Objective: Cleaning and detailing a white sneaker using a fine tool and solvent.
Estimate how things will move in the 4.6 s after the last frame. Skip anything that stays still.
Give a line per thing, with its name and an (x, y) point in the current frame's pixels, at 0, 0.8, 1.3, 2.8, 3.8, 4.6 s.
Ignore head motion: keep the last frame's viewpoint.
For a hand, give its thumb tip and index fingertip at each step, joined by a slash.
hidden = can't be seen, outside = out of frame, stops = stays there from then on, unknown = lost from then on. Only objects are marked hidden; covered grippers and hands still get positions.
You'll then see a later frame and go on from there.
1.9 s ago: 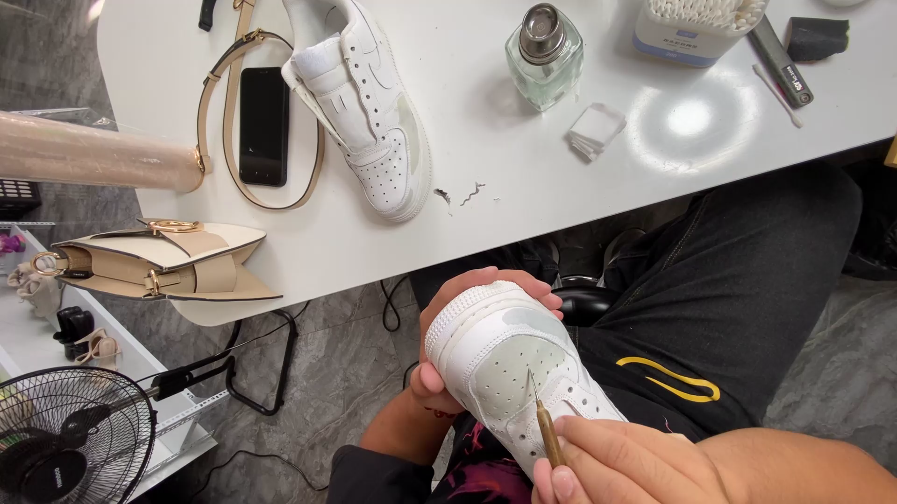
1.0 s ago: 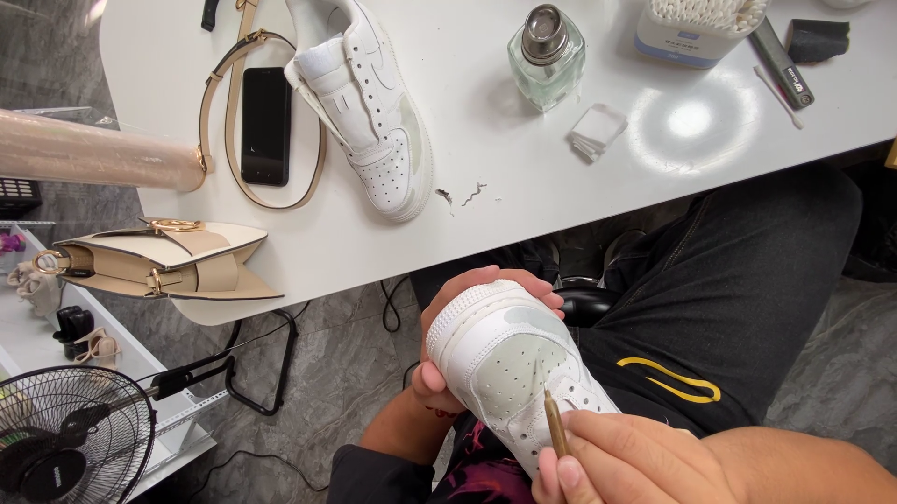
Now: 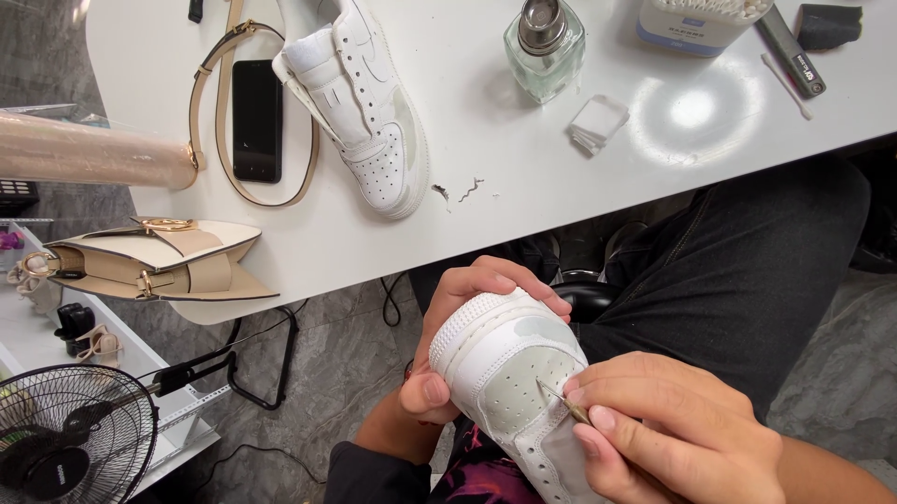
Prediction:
fine-tipped tool with brown handle: (617, 441) (620, 446) (682, 404) (758, 355) (662, 437) (648, 331)
left hand: (443, 382)/(514, 288) (440, 384)/(511, 289) (449, 381)/(517, 284) (427, 331)/(514, 261) (449, 336)/(530, 254) (459, 338)/(537, 252)
right hand: (569, 417)/(595, 404) (574, 412)/(598, 410) (575, 384)/(599, 369) (818, 358)/(665, 321) (589, 424)/(590, 395) (601, 360)/(603, 361)

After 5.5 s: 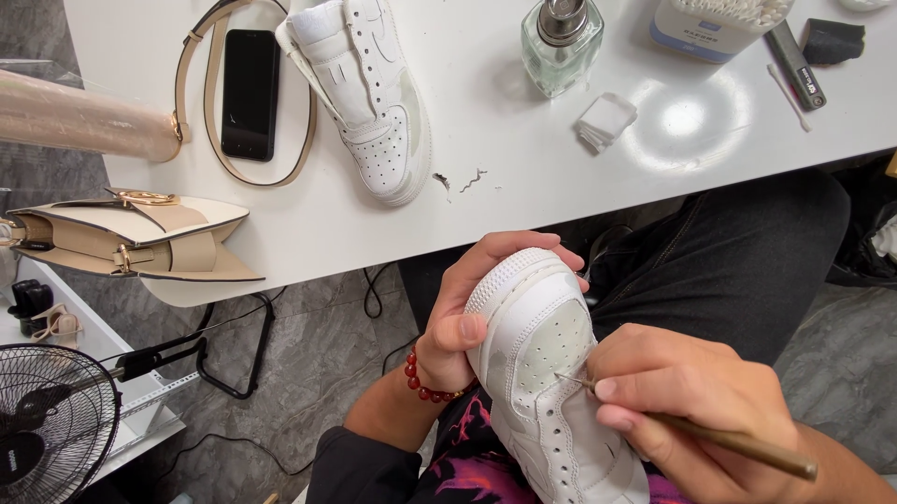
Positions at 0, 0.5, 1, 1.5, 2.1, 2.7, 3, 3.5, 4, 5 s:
white sneaker with gray toe patch: (554, 382) (560, 387) (551, 385) (554, 383) (560, 385) (565, 385) (563, 382) (557, 378) (566, 370) (563, 364)
fine-tipped tool with brown handle: (687, 426) (671, 336) (622, 425) (707, 425) (685, 430) (691, 360) (692, 345) (717, 335) (684, 392) (665, 397)
left hand: (476, 320)/(553, 241) (483, 329)/(566, 250) (479, 328)/(560, 247) (474, 323)/(556, 242) (493, 319)/(559, 236) (492, 319)/(560, 239) (488, 315)/(557, 239) (480, 310)/(549, 233) (528, 306)/(565, 218) (520, 297)/(560, 219)
right hand: (606, 410)/(606, 390) (624, 361)/(613, 367) (588, 439)/(607, 416) (644, 418)/(640, 389) (605, 415)/(609, 394) (632, 373)/(622, 369) (637, 359)/(627, 359) (674, 338)/(659, 330) (625, 381)/(631, 369) (603, 385)/(607, 363)

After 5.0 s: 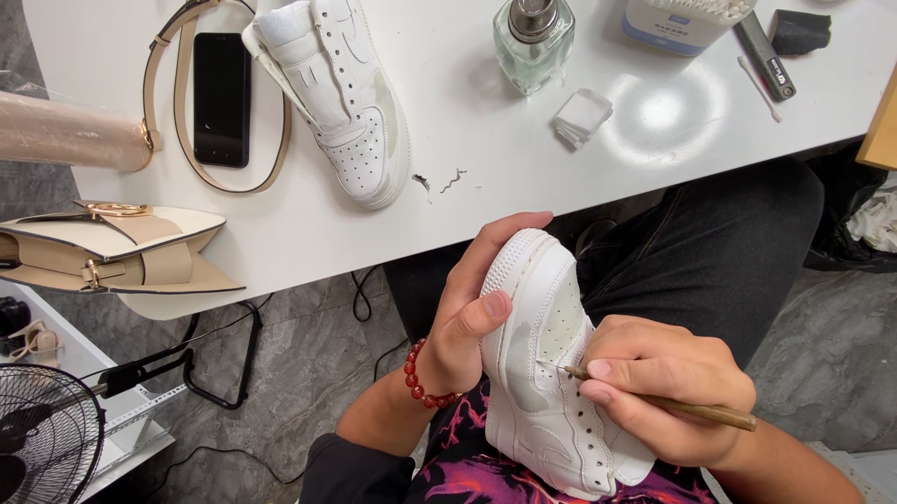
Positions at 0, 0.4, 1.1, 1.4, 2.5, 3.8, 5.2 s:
white sneaker with gray toe patch: (549, 368) (552, 370) (555, 375) (558, 376) (576, 386) (512, 343) (497, 327)
fine-tipped tool with brown handle: (652, 398) (645, 401) (646, 403) (651, 397) (670, 342) (624, 127) (624, 127)
folded white cotton pad: (580, 118) (580, 118) (580, 118) (580, 118) (580, 118) (622, 150) (541, 2)
left hand: (504, 303)/(543, 221) (507, 305)/(545, 222) (508, 301)/(548, 221) (507, 299)/(548, 219) (514, 317)/(558, 228) (425, 244)/(467, 198) (408, 249)/(457, 201)
right hand: (590, 387)/(593, 366) (586, 390)/(590, 370) (585, 391)/(593, 377) (589, 383)/(594, 369) (634, 331)/(635, 325) (642, 129)/(624, 135) (576, 24)/outside

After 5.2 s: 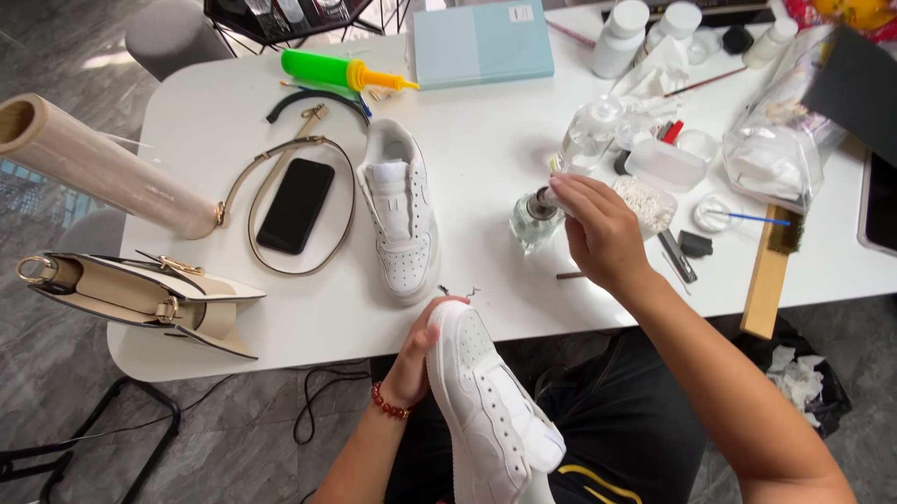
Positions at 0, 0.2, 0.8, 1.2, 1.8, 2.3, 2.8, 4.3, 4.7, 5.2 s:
white sneaker with gray toe patch: (491, 410) (499, 406) (487, 389) (490, 394) (492, 398) stops
folded white cotton pad: (552, 192) (538, 201) (525, 220) (524, 223) (528, 224) (527, 222) (530, 209) (540, 176) (519, 196) (517, 196)
left hand: (434, 327)/(466, 305) (440, 335)/(470, 308) (428, 328)/(465, 307) (438, 332)/(476, 311) (441, 333)/(484, 315) (437, 331)/(479, 311) stops
right hand: (565, 208)/(551, 184) (555, 215)/(543, 192) (546, 228)/(532, 210) (545, 228)/(530, 214) (546, 229)/(532, 213) (542, 228)/(529, 209) (544, 216)/(534, 196) (551, 184)/(545, 160) (532, 202)/(522, 188) (532, 201)/(520, 186)

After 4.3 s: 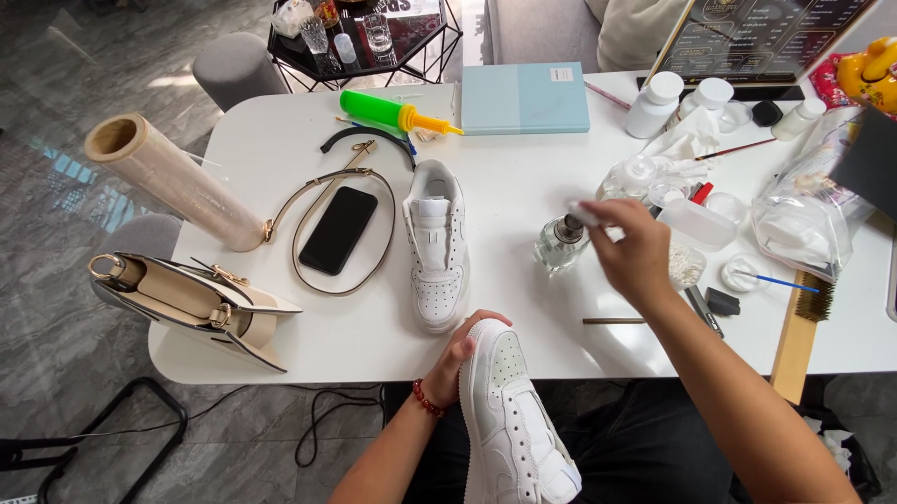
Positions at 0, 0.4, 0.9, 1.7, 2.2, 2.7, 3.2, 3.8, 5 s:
white sneaker with gray toe patch: (513, 424) (512, 422) (512, 425) (527, 451) (534, 445) (550, 453) (562, 455) (561, 451) (565, 432)
folded white cotton pad: (583, 213) (563, 228) (560, 228) (551, 217) (591, 377) (577, 400) (580, 399) (579, 387) (568, 425)
left hand: (471, 340)/(509, 328) (468, 342)/(506, 329) (469, 343)/(506, 331) (489, 382)/(527, 333) (499, 387)/(533, 338) (526, 410)/(534, 349) (534, 419)/(540, 348) (533, 411)/(539, 350) (554, 382)/(540, 337)
right hand: (587, 223)/(584, 200) (570, 236)/(562, 222) (569, 236)/(560, 221) (562, 225)/(549, 214) (591, 377)/(605, 355) (557, 408)/(599, 392) (575, 435)/(582, 412) (580, 393)/(589, 381) (567, 423)/(570, 397)

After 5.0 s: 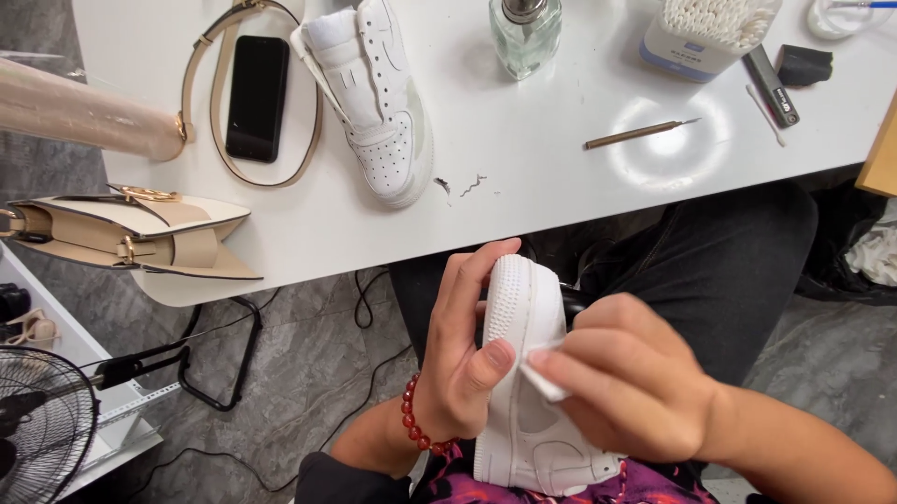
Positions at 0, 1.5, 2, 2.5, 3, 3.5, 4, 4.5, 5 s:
white sneaker with gray toe patch: (533, 392) (555, 379) (555, 379) (557, 385) (553, 387) (556, 384) (548, 367) (537, 377) (522, 368)
folded white cotton pad: (542, 372) (569, 317) (561, 309) (562, 326) (545, 350) (554, 330) (598, 304) (548, 328) (525, 358)
left hand: (501, 341)/(509, 240) (509, 318)/(517, 237) (510, 310)/(517, 233) (511, 314)/(518, 234) (502, 311)/(518, 237) (507, 312)/(515, 233) (489, 352)/(494, 233) (512, 358)/(495, 250) (490, 341)/(486, 244)
right hand: (549, 359)/(540, 342) (570, 324)/(564, 303) (564, 305)/(566, 286) (573, 307)/(566, 284) (566, 333)/(559, 312) (559, 345)/(551, 320) (592, 307)/(616, 288) (553, 338)/(553, 330) (534, 350)/(533, 338)

